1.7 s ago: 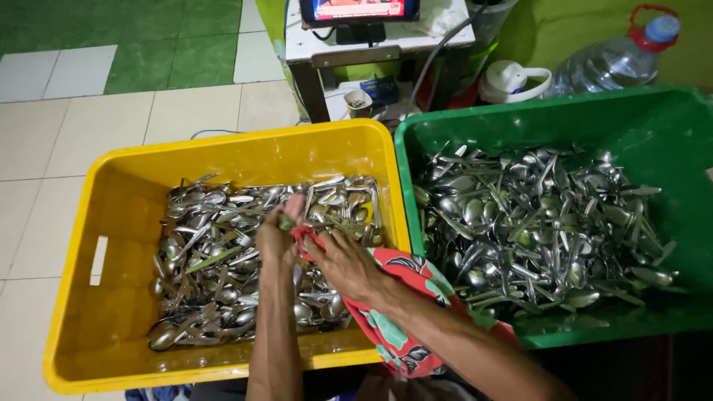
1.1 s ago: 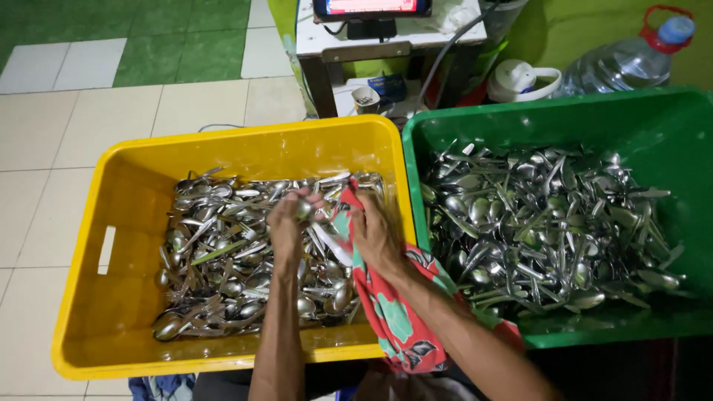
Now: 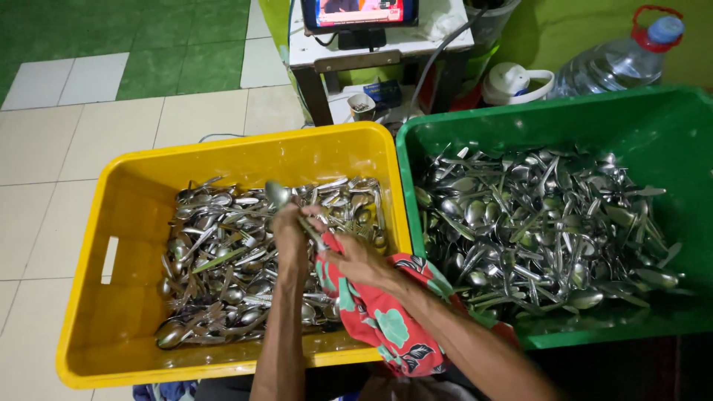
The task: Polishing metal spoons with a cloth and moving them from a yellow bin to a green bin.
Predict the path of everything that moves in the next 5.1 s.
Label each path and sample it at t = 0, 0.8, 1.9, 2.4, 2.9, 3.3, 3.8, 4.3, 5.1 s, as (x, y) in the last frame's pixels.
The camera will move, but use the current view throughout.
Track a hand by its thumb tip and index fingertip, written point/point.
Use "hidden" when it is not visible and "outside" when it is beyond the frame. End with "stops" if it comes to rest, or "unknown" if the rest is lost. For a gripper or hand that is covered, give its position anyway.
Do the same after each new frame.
red floral cloth: (390, 310) (395, 307) (399, 313) (398, 308) (379, 291) (387, 291) (398, 296) (389, 285) (393, 288)
bunch of metal spoons: (294, 212) (312, 247) hidden hidden hidden hidden hidden hidden hidden
bunch of metal spoons: hidden hidden hidden hidden (293, 212) (320, 224) (318, 229) (321, 215) (337, 223)
left hand: (291, 203)/(300, 196) (320, 252)/(324, 244) (314, 238)/(323, 231) (301, 237)/(304, 235) (289, 226)/(299, 232) (315, 230)/(325, 238) (322, 240)/(326, 245) (311, 236)/(321, 240) (330, 238)/(341, 246)
right hand: (330, 260)/(335, 259) (326, 222)/(323, 222) (349, 277)/(356, 275) (352, 270)/(356, 267) (349, 221)/(337, 206) (344, 210)/(332, 195) (330, 214)/(322, 211) (364, 190)/(361, 179) (354, 194)/(352, 189)

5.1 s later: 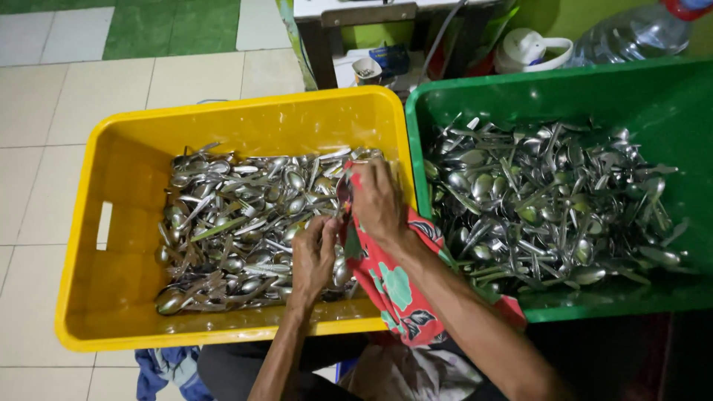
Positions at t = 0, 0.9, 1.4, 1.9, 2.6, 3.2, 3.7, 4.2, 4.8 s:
red floral cloth: (396, 273) (386, 286) (387, 296) (403, 293) (394, 297) (395, 296) (395, 287) (402, 291) (386, 282)
bunch of metal spoons: (340, 206) (333, 209) (306, 217) (317, 205) (299, 223) (292, 217) (314, 225) (311, 205) (288, 232)
left hand: (333, 221)/(344, 230) (338, 198)/(339, 189) (267, 173)/(279, 164) (305, 182)/(327, 176) (254, 182)/(260, 173) (273, 204)/(265, 201) (272, 177)/(280, 167) (291, 178)/(311, 172) (258, 178)/(279, 173)
right hand: (357, 176)/(356, 171) (328, 219)/(341, 233) (324, 236)/(331, 249) (331, 224)/(319, 207) (323, 241)/(334, 242) (331, 239)/(313, 223) (357, 196)/(346, 187) (333, 224)/(326, 199) (339, 205)/(337, 192)

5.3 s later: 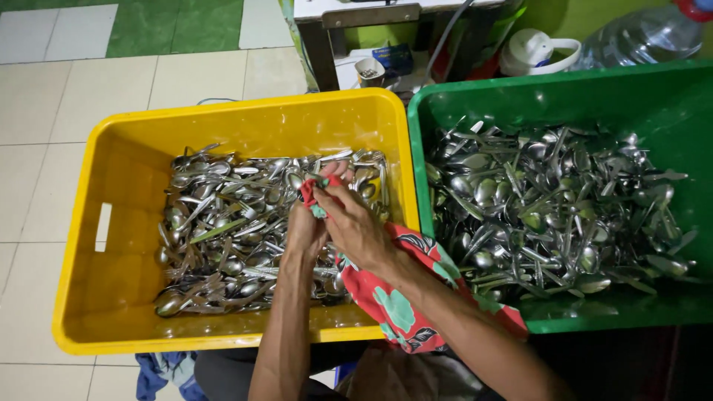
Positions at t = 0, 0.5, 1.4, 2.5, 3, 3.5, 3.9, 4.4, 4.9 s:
red floral cloth: (396, 292) (396, 301) (391, 296) (392, 298) (389, 292) (398, 289) (399, 287) (395, 284) (387, 273)
bunch of metal spoons: (306, 192) (299, 221) hidden hidden hidden hidden hidden hidden hidden
bunch of metal spoons: hidden hidden hidden (278, 178) (305, 205) (321, 211) (321, 210) (330, 211) (337, 199)
left hand: (309, 180)/(328, 172) (257, 184)/(268, 187) (293, 165)/(295, 171) (288, 193)/(285, 194) (292, 226)/(295, 220) (321, 221)/(329, 223) (318, 223)/(326, 225) (325, 227)/(329, 225) (332, 229)/(343, 235)
right hand: (332, 214)/(314, 193) (324, 248)/(334, 238) (334, 265)/(338, 259) (329, 255)/(325, 247) (341, 223)/(339, 216) (335, 205)/(328, 200) (339, 203)/(339, 194) (345, 199)/(345, 188) (338, 195)/(356, 181)

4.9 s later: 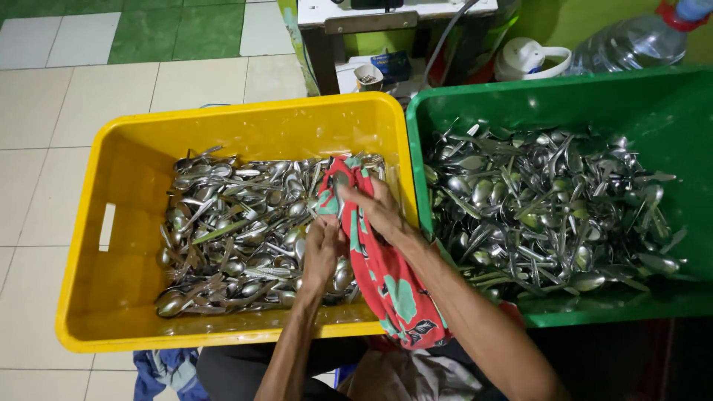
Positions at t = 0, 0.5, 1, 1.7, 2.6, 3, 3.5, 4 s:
red floral cloth: (388, 267) (394, 279) (391, 287) (395, 296) (393, 283) (395, 279) (398, 287) (393, 289)
bunch of metal spoons: (339, 195) (340, 193) (320, 207) (309, 207) (298, 197) (335, 200) (328, 207) (321, 206)
left hand: (333, 223)/(345, 230) (318, 204)/(305, 199) (304, 180)/(321, 180) (295, 186)/(316, 177) (283, 183)/(297, 179) (335, 198)/(344, 205) (334, 204)/(343, 186) (305, 181)/(319, 175)
right hand: (340, 191)/(357, 178) (339, 207)/(344, 213) (329, 235)/(349, 239) (320, 231)/(317, 220) (343, 201)/(341, 193) (355, 193)/(357, 181) (334, 214)/(335, 189) (332, 229)/(336, 239)

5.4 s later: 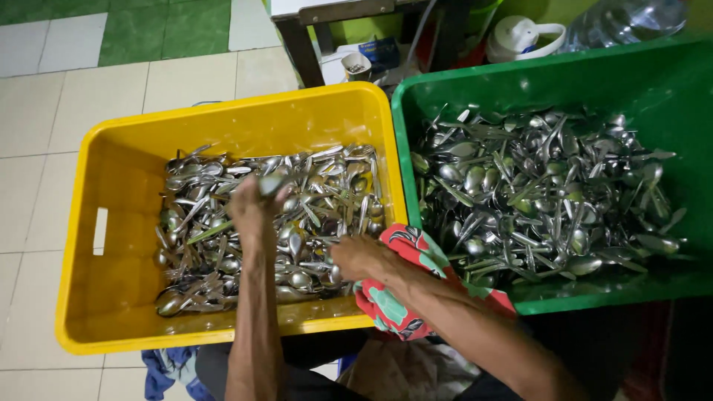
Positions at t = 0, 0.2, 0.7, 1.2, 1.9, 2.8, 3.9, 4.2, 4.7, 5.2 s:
red floral cloth: (403, 287) (402, 291) (403, 291) (387, 278) (394, 280) (391, 274) (386, 284) (404, 288) (397, 287) (378, 291)
bunch of metal spoons: hidden hidden hidden (295, 194) (320, 216) (317, 224) (320, 202) (312, 209) (283, 212) (284, 215)
left hand: (279, 183)/(276, 192) (303, 155)/(303, 149) (302, 200)/(300, 204) (290, 194)/(288, 192) (329, 225)/(336, 235) (319, 242)/(324, 245) (308, 182)/(330, 175) (309, 183)/(325, 184) (253, 191)/(277, 180) (257, 184)/(272, 174)
right hand: (347, 268)/(347, 267) (345, 272)/(349, 270) (346, 267)/(348, 267) (343, 232)/(334, 208) (340, 196)/(332, 188) (330, 198)/(318, 184) (324, 216)/(329, 216) (315, 214)/(306, 201) (321, 231)/(312, 219) (310, 235)/(324, 247)

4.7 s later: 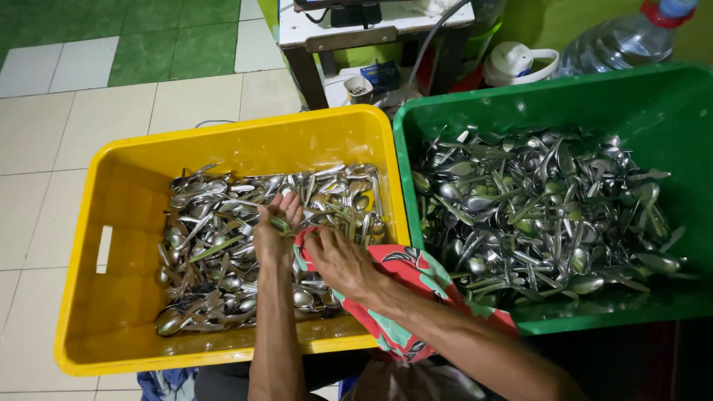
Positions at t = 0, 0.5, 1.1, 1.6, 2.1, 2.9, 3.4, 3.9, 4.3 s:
red floral cloth: (396, 301) (376, 304) (402, 302) (392, 309) (400, 304) (386, 307) (399, 301) (393, 295) (386, 299)
bunch of metal spoons: (284, 226) (284, 229) (309, 219) (285, 220) (306, 218) (289, 242) (311, 229) (310, 231) (438, 187)
left hand: (255, 206)/(278, 195) (258, 199)/(274, 189) (305, 192)/(322, 188) (238, 201)/(268, 189) (286, 194)/(313, 184) (251, 197)/(264, 188) (284, 206)/(315, 209) (304, 244)/(301, 233) (329, 186)/(324, 146)
right hand: (320, 245)/(312, 233) (310, 249)/(324, 261) (321, 233)/(309, 208) (320, 255)/(320, 247) (321, 230)/(318, 224) (312, 267)/(325, 274) (330, 218)/(342, 204) (329, 230)/(324, 223) (330, 231)/(322, 229)

